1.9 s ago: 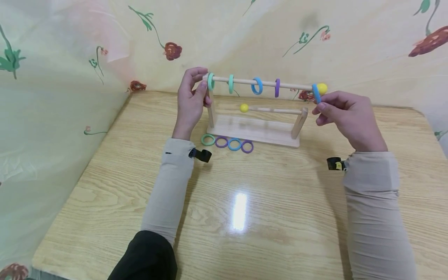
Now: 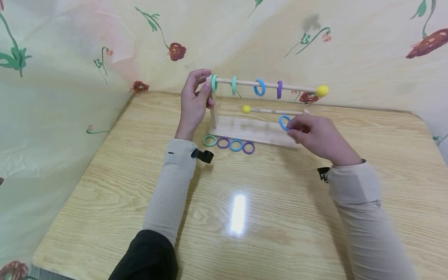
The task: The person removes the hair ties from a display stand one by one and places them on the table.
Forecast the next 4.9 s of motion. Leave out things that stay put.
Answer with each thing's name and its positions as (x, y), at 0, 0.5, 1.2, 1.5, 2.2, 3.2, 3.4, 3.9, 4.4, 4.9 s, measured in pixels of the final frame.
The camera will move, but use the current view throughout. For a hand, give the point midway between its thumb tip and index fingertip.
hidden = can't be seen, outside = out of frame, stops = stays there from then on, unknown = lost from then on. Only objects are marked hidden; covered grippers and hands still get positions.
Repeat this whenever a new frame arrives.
blue hair tie: (286, 123) (265, 149) stops
purple hair tie: (279, 89) (279, 89) (279, 89) (279, 89) (279, 89) (304, 96) (312, 97) (334, 87) (326, 96) (302, 122)
right hand: (295, 133) (277, 154) (270, 153) (273, 150) (281, 101) (310, 108) (318, 108) (337, 96) (330, 106) (312, 130)

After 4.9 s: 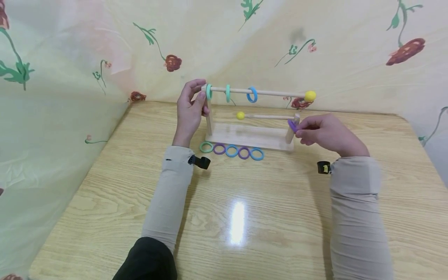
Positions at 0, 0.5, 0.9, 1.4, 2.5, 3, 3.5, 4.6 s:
purple hair tie: (293, 127) (279, 154) (275, 156) (271, 156) stops
right hand: (303, 134) (291, 161) (285, 161) (280, 159) (282, 151) (282, 115) (266, 103) (260, 108)

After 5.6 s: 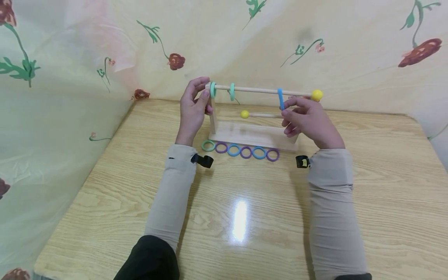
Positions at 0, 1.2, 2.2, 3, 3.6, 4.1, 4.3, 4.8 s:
blue hair tie: (281, 99) (311, 105) (316, 116) (298, 149) (286, 160) stops
right hand: (288, 112) (319, 114) (324, 122) (309, 156) (298, 163) (300, 163) (300, 163) (303, 162)

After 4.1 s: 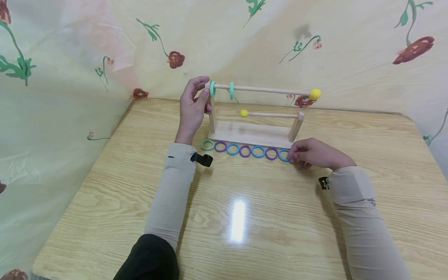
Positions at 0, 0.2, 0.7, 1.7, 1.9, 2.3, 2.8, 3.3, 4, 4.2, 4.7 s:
mint green hair tie: (232, 90) (232, 90) (232, 90) (232, 90) (232, 90) (232, 90) (234, 94) (250, 97) (273, 100) (282, 101) (307, 98)
right hand: (299, 158) (300, 158) (303, 157) (290, 135) (273, 116) (241, 99) (241, 104) (256, 105) (279, 110) (287, 110) (310, 105)

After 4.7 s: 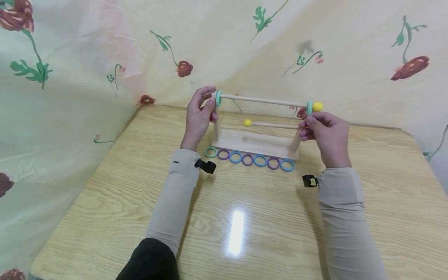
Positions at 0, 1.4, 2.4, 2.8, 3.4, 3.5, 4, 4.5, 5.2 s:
mint green hair tie: (309, 109) (322, 135) (302, 168) (301, 168) (298, 172) stops
right hand: (312, 116) (328, 143) (313, 175) (312, 175) (307, 173) (307, 173) (306, 173) (303, 172) (308, 169)

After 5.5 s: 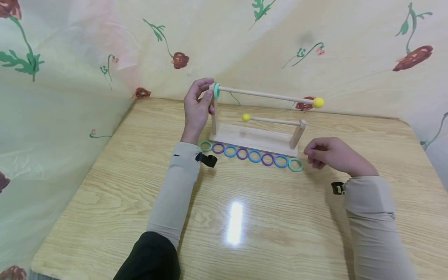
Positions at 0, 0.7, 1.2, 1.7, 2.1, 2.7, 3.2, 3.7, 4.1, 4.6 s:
mint green hair tie: (217, 91) (217, 91) (217, 91) (218, 96) (225, 97) (248, 100) (279, 99) (303, 105) (318, 105) (334, 106)
right hand: (313, 154) (261, 119) (223, 98) (226, 107) (234, 108) (256, 111) (283, 107) (307, 111) (326, 111) (338, 114)

